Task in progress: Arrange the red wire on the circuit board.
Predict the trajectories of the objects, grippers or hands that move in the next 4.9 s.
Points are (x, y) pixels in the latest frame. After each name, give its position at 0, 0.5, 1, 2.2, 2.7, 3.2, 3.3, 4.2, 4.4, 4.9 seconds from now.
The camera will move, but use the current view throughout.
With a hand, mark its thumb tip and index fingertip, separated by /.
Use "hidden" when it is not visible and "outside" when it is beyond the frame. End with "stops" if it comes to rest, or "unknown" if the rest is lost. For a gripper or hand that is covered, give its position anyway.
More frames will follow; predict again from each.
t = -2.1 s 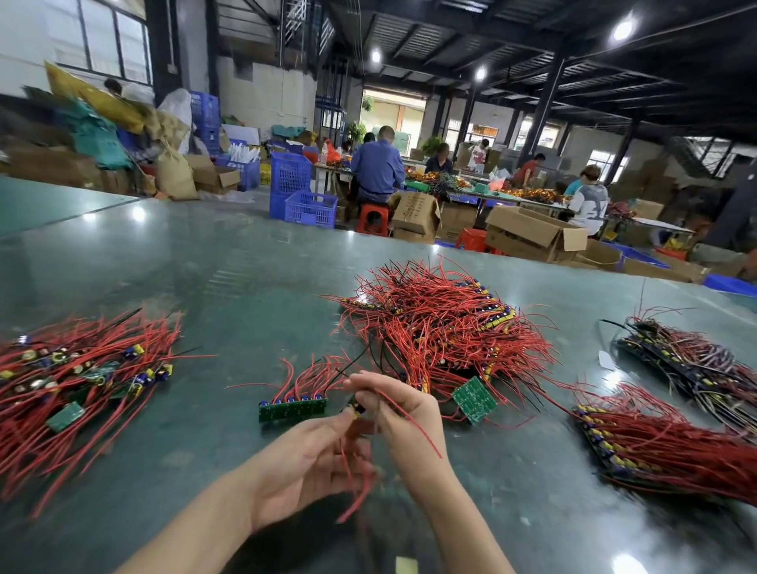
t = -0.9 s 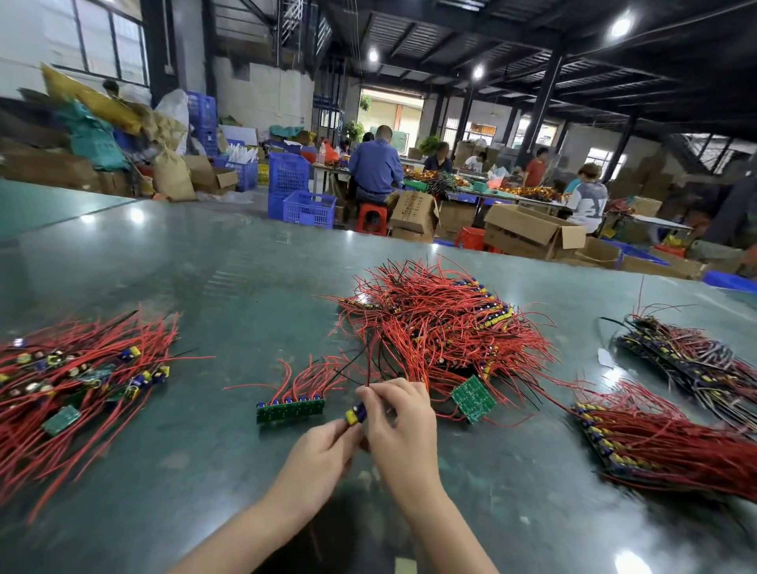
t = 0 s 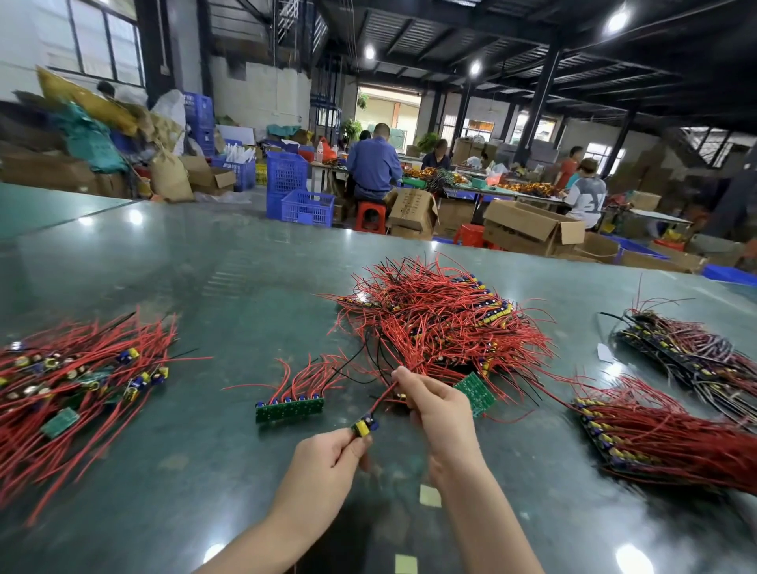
small wired circuit board with yellow transformer: (365, 426) (380, 432) (406, 460) (365, 414) (403, 383) (430, 375) (430, 376) (364, 425) (361, 412) (362, 420)
left hand: (367, 432)/(363, 468) (384, 440)/(381, 482) (399, 469)/(409, 507) (363, 424)/(357, 449) (365, 434)/(368, 462) (374, 443)/(366, 480) (375, 444)/(372, 484) (366, 428)/(368, 441) (361, 416)/(368, 424) (363, 425)/(374, 437)
right hand: (392, 371)/(386, 385) (431, 364)/(425, 371) (464, 368)/(455, 380) (364, 398)/(358, 410) (407, 371)/(394, 380) (435, 364)/(424, 384) (434, 363)/(423, 383) (356, 399)/(363, 418) (358, 389)/(356, 405) (399, 371)/(393, 378)

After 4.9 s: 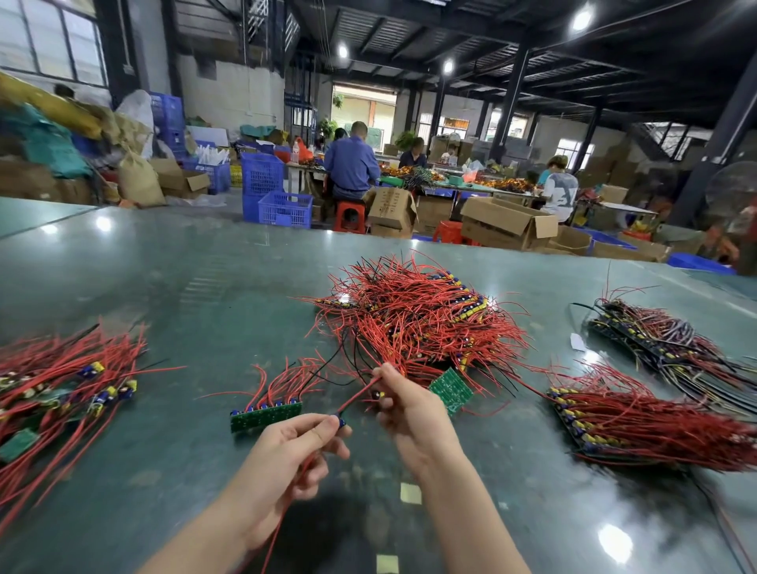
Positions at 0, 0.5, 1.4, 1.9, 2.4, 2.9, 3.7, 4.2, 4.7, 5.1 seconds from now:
small wired circuit board with yellow transformer: (338, 421) (373, 432) (396, 430) (257, 318) (109, 393) stops
green circuit board strip with red wires: (265, 417) (265, 417) (265, 417) (265, 417) (265, 417) (281, 406) (297, 400) (290, 410) (289, 430) hidden
small wired circuit board with yellow transformer: hidden hidden hidden hidden hidden hidden hidden (334, 397) (385, 360) (328, 393)
left hand: (339, 426)/(351, 437) (354, 439)/(369, 461) (336, 470)/(340, 499) (192, 359)/(193, 376) (16, 410)/outside (276, 408)/(288, 391) (316, 411)/(299, 375) (315, 408)/(294, 398) (314, 430)/(309, 408) (313, 404)/(321, 383)
right hand: (375, 370)/(369, 377) (433, 359)/(426, 365) (465, 367)/(458, 371) (412, 359)/(396, 366) (406, 370)/(396, 366) (374, 393)/(361, 386) (327, 402)/(327, 396) (324, 402)/(328, 394) (369, 371)/(370, 360) (332, 404)/(319, 389)

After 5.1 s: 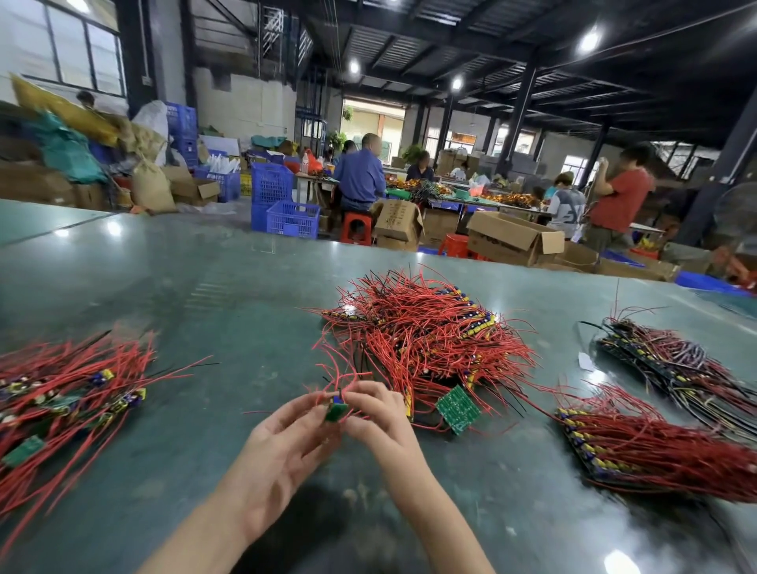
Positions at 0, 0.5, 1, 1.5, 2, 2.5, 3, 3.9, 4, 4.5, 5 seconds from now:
small wired circuit board with yellow transformer: (337, 409) (335, 422) (364, 405) (344, 436) (336, 452) hidden hidden hidden hidden (286, 396) (299, 404)
left hand: (321, 420)/(329, 398) (343, 443)/(339, 413) (344, 443)/(341, 443) (352, 469)/(366, 456) (353, 439)/(367, 446) (343, 433)/(346, 463) (349, 433)/(341, 472) (348, 441)/(334, 482) (357, 442)/(344, 487) (277, 377)/(303, 375) (297, 390)/(315, 396)
right hand: (340, 420)/(328, 405) (339, 418)/(331, 414) (371, 393)/(367, 391) (338, 413)/(342, 401) (335, 420)/(333, 414) (337, 415)/(334, 414) (376, 408)/(378, 426) (416, 392)/(413, 396) (420, 391)/(417, 396) (317, 420)/(302, 436) (311, 434)/(302, 455)

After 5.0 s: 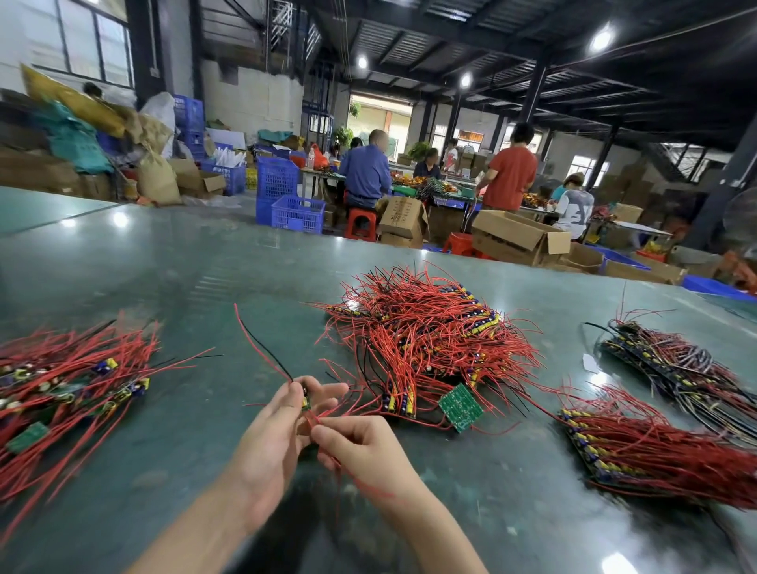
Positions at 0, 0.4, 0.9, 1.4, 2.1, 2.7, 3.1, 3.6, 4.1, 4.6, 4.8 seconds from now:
small wired circuit board with yellow transformer: (302, 398) (306, 407) (281, 396) (256, 385) (332, 448) (335, 441) (336, 437) (355, 448) (376, 440) (392, 436) (395, 442)
left hand: (300, 384)/(318, 390) (303, 386)/(323, 397) (273, 377)/(291, 384) (240, 363)/(261, 367) (340, 420)/(358, 437) (347, 417)/(358, 429) (344, 434)/(336, 450) (362, 445)/(354, 462) (365, 438)/(367, 475) (368, 453)/(377, 483) (357, 462)/(361, 496)
right hand: (314, 428)/(304, 449) (304, 448)/(301, 472) (307, 440)/(290, 469) (309, 449)/(307, 476) (347, 395)/(333, 415) (337, 410)/(331, 412) (349, 405)/(347, 408) (376, 392)/(373, 395) (410, 377)/(407, 377) (444, 370)/(442, 368) (469, 368)/(468, 370)

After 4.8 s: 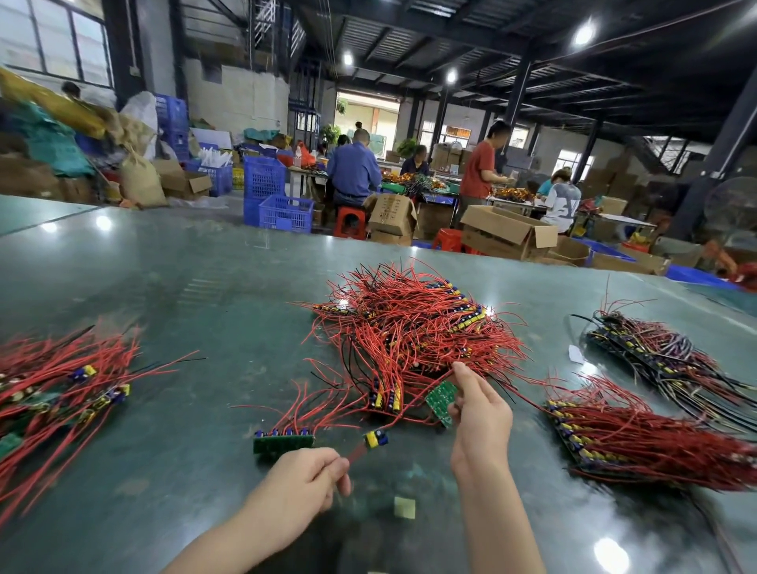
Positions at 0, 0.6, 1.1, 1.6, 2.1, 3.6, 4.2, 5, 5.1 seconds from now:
green circuit board strip with red wires: (284, 441) (284, 441) (284, 441) (284, 441) (277, 444) (286, 414) (302, 448) stops
small wired circuit board with yellow transformer: (376, 439) (392, 425) (390, 433) (280, 406) hidden (112, 411) stops
small wired circuit board with yellow transformer: hidden hidden hidden hidden hidden (326, 403) (351, 392) (327, 408) (332, 406)
left hand: (343, 460)/(346, 495) (319, 464)/(314, 501) (331, 465)/(334, 467) (300, 405)/(302, 406) (206, 398)/(194, 360) (304, 419)/(293, 395) (319, 433)/(326, 399) (312, 431)/(318, 400) (304, 419)/(307, 389)
right hand: (453, 363)/(452, 365) (473, 372)/(472, 375) (462, 355)/(461, 355) (384, 368)/(381, 352) (304, 447)/(308, 421) (323, 409)/(327, 397) (338, 411)/(343, 389) (338, 400)/(329, 397) (340, 395)/(328, 388)

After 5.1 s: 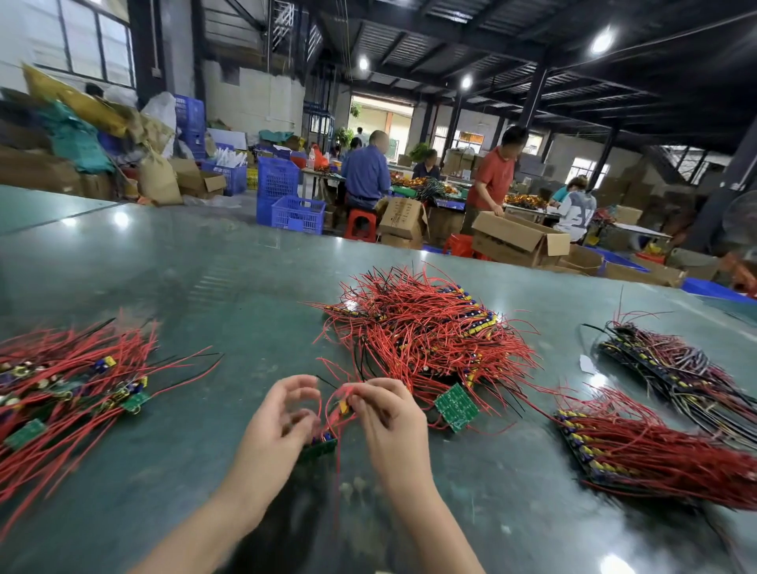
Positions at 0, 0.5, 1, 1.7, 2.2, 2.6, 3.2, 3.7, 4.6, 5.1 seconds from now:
small wired circuit board with yellow transformer: (344, 406) (335, 425) (355, 420) (365, 416) (377, 435) (346, 395) (354, 407) (349, 404) (403, 380) (422, 373)
left hand: (315, 418)/(320, 388) (336, 450)/(354, 435) (355, 416)/(360, 448) (356, 430)/(359, 461) (361, 460)/(363, 484) (336, 423)/(341, 440) (334, 430)/(339, 465) (337, 419)/(347, 454) (363, 457)/(368, 472) (352, 462)/(327, 483)
right hand: (352, 396)/(341, 388) (342, 402)/(334, 402) (359, 391)/(352, 392) (390, 378)/(389, 379) (408, 366)/(402, 371) (344, 395)/(341, 400) (349, 403)/(356, 413) (344, 400)/(344, 416) (405, 377)/(395, 376) (421, 371)/(421, 367)

